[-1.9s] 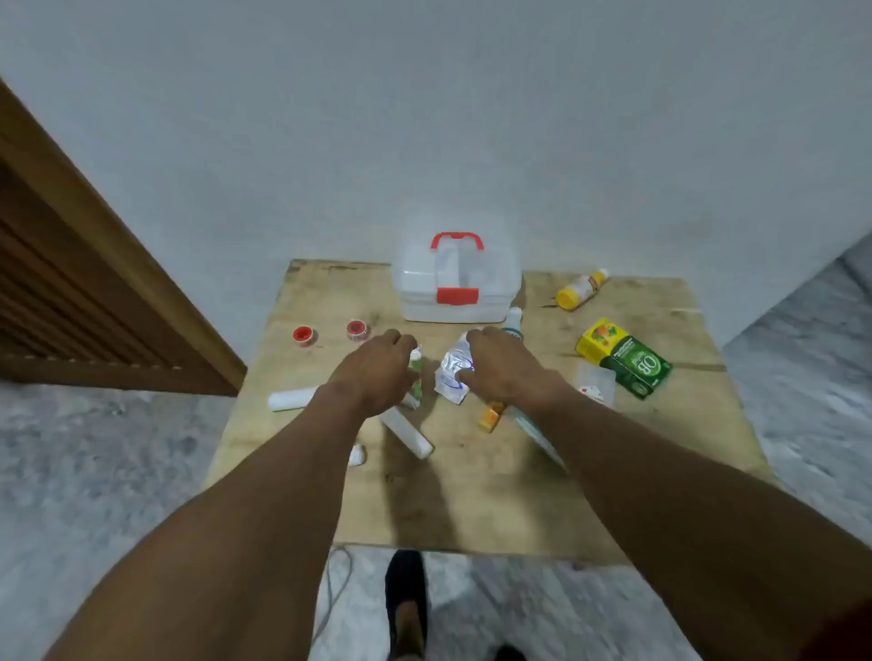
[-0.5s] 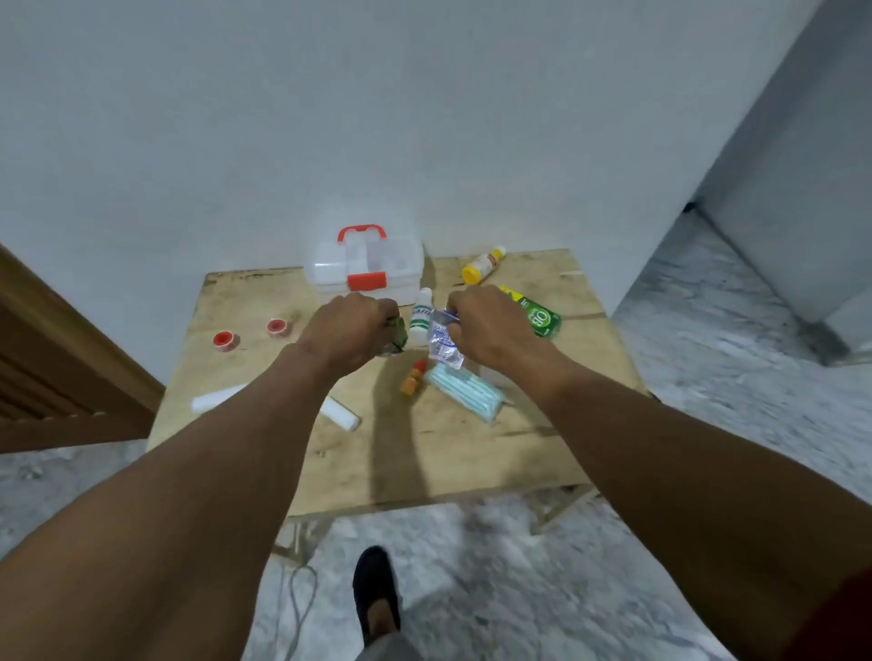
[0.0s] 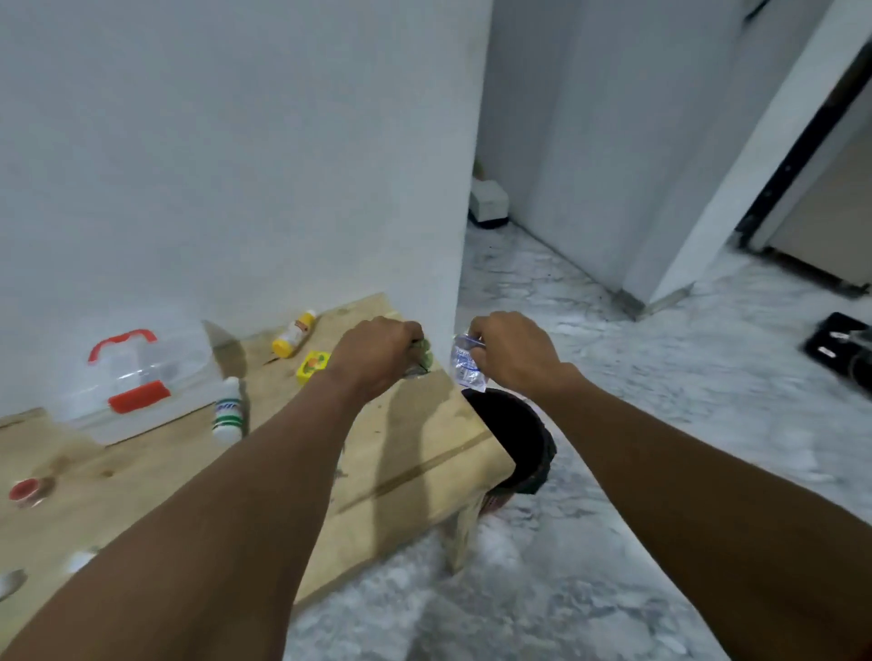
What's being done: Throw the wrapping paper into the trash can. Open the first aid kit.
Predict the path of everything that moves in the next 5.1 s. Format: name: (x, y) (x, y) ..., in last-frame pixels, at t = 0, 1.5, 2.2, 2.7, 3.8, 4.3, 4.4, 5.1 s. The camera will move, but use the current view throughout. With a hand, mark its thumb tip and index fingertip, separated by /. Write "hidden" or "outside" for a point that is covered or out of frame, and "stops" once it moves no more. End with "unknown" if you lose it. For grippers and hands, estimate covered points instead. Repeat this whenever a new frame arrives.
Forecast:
crumpled green wrapper: (421, 357) (495, 443) (496, 456) (496, 456) hidden hidden hidden hidden
silver foil wrapper: (467, 364) (506, 449) (501, 464) (501, 464) hidden hidden hidden hidden
left hand: (421, 348)/(416, 344) (489, 440)/(489, 435) (509, 366)/(496, 359) (507, 243)/(485, 229) (87, 526)/(48, 509) (31, 405)/(12, 386) (42, 393)/(26, 374) (73, 399)/(68, 379)
right hand: (483, 342)/(479, 340) (513, 430)/(511, 432) (522, 361)/(518, 355) (526, 231)/(519, 221) (185, 453)/(191, 426) (130, 405)/(145, 410) (125, 406)/(132, 424) (120, 390)/(128, 403)

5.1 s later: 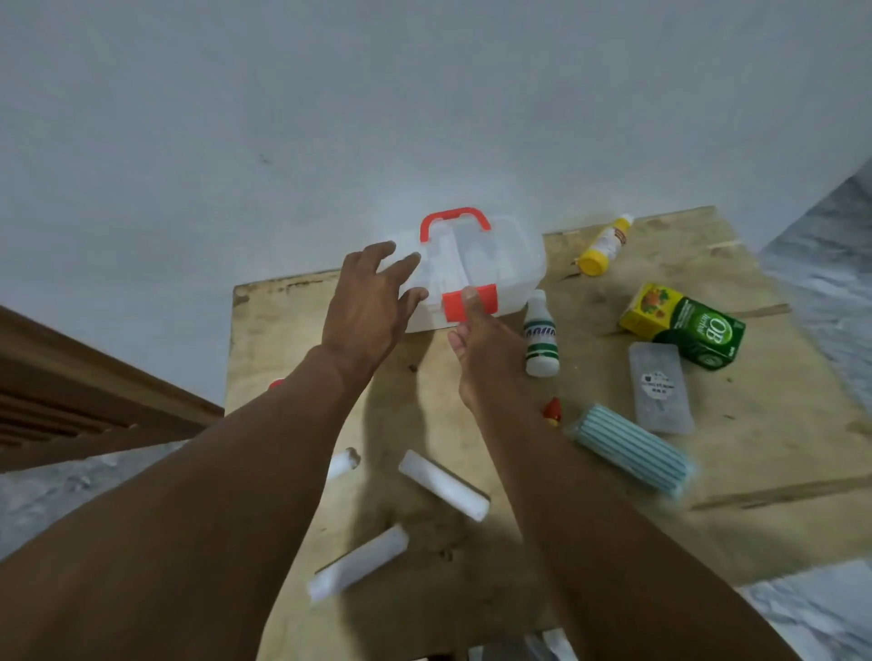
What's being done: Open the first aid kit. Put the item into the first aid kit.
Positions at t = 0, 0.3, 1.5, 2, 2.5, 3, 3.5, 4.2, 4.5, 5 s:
green and yellow medicine box: (683, 324) (683, 324) (683, 324) (683, 324) (683, 324) (683, 324) (683, 324) (666, 315) (665, 310) (553, 244)
left hand: (418, 290)/(407, 261) (418, 289)/(408, 259) (451, 323)/(380, 269) (452, 324)/(372, 291) (453, 332)/(369, 305) (466, 339)/(386, 283) (457, 342)/(386, 279) (464, 341)/(378, 279) (463, 340)/(397, 280) (453, 341)/(375, 279)
right hand: (464, 290)/(470, 308) (468, 278)/(468, 293) (470, 214)/(485, 204) (464, 119)/(469, 101) (465, 146)/(469, 143) (464, 170)/(456, 133) (513, 285)/(521, 224) (696, 349)/(700, 304) (695, 342)/(713, 307) (595, 268)/(594, 217)

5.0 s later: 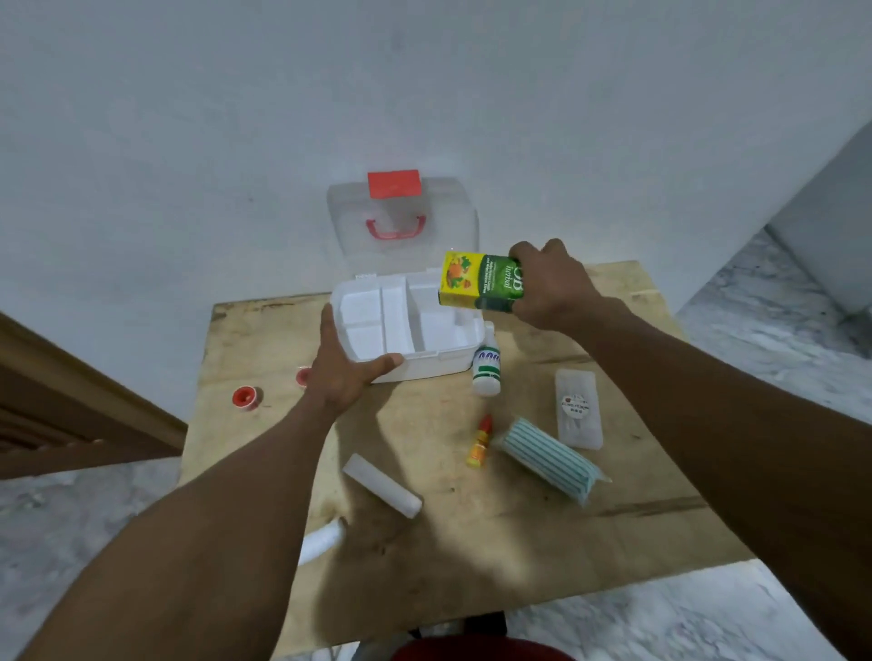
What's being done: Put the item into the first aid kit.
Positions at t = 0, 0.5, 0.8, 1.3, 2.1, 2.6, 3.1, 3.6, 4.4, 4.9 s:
green and yellow medicine box: (486, 281) (432, 310) (423, 310) (416, 315) (422, 321) stops
pack of light blue face masks: (550, 459) (550, 459) (550, 459) (550, 459) (550, 459) (550, 459) (546, 455) (485, 316) (434, 333) (421, 345)
right hand: (515, 301)/(516, 261) (462, 310)/(464, 280) (439, 323)/(444, 291) (407, 336)/(420, 310) (441, 314)/(443, 284) (524, 412)/(540, 395) (555, 482)/(572, 449) (504, 342)/(510, 310) (445, 336)/(449, 312) (421, 347)/(427, 335)

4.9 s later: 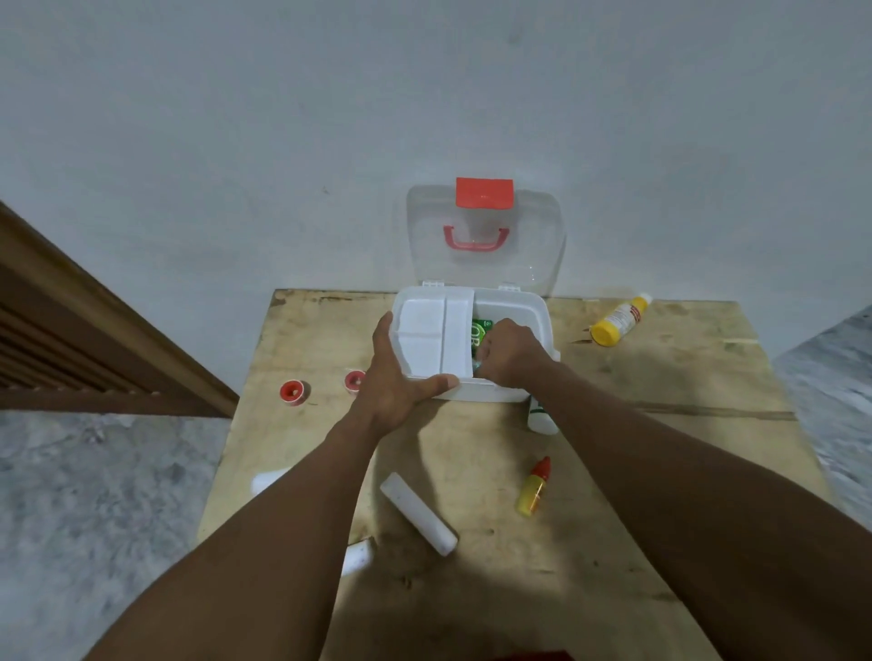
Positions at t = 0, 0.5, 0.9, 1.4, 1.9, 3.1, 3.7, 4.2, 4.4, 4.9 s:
white bottle with green label: (542, 416) (542, 416) (542, 416) (547, 399) (555, 391) (522, 321) (516, 327) (517, 323) stops
left hand: (454, 377)/(396, 313) (454, 378)/(403, 311) (454, 380)/(413, 317) (453, 378)/(409, 315) (457, 377)/(414, 311) (454, 375)/(410, 310) (459, 372)/(411, 307) (456, 370)/(413, 307) (455, 371)/(416, 308) (457, 371)/(406, 305)
right hand: (477, 367)/(485, 354) (485, 358)/(493, 355) (563, 355)/(552, 353) (540, 384)/(566, 351) (543, 389)/(556, 345) (516, 332)/(531, 292) (518, 329)/(528, 289) (522, 333)/(530, 291) (521, 331)/(538, 291) (622, 317)/(650, 312)

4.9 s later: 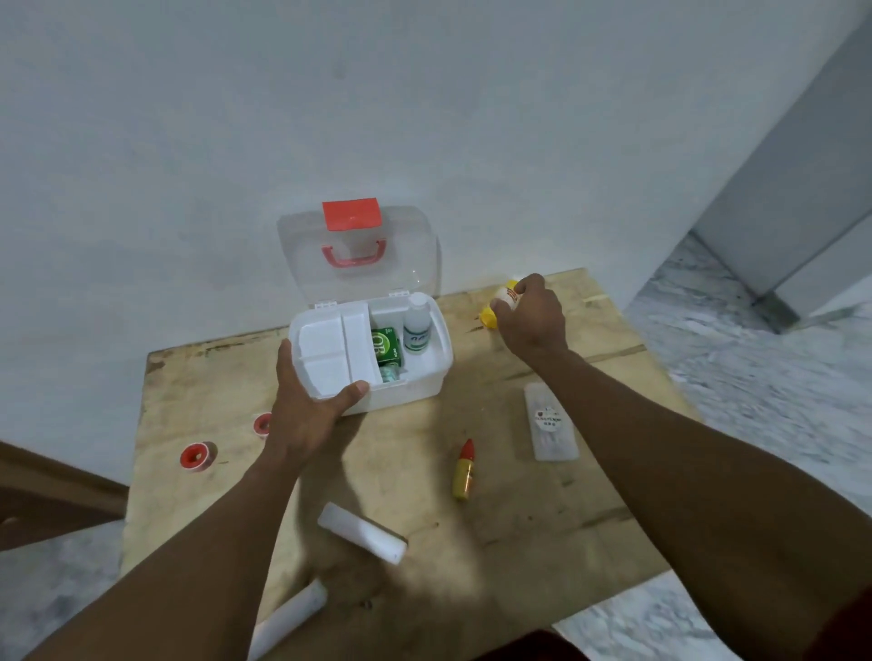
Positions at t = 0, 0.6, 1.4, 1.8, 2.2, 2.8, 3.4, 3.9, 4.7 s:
yellow bottle with white cap: (500, 304) (491, 314) (498, 292) (426, 315) (424, 340) stops
small yellow bottle with red cap: (465, 470) (465, 470) (465, 470) (465, 470) (465, 470) (465, 470) (465, 470) (461, 457) (400, 347)
right hand: (498, 299)/(519, 290) (500, 282)/(523, 275) (488, 284)/(511, 256) (415, 324)/(434, 283) (413, 347)/(422, 310) (428, 350)/(427, 316) (458, 389)/(467, 370) (455, 458)/(460, 435) (396, 344)/(397, 330)

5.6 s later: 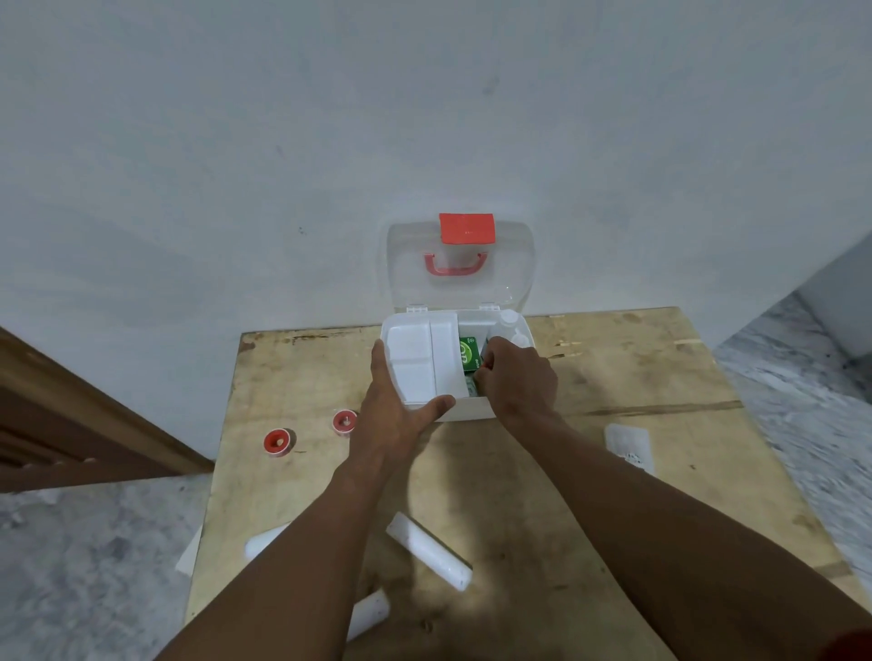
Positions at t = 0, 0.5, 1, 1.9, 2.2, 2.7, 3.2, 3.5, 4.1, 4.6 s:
flat clear case with round label: (629, 450) (629, 450) (629, 450) (617, 448) (594, 397) (501, 343) (475, 343) (475, 345) (478, 347) (482, 365)
right hand: (486, 370)/(490, 366) (485, 371)/(490, 364) (492, 377)/(496, 371) (606, 465)/(653, 447) (592, 427)/(631, 389) (525, 395)/(528, 359) (493, 372)/(498, 355) (496, 356)/(496, 337) (497, 357)/(502, 327) (489, 393)/(498, 347)

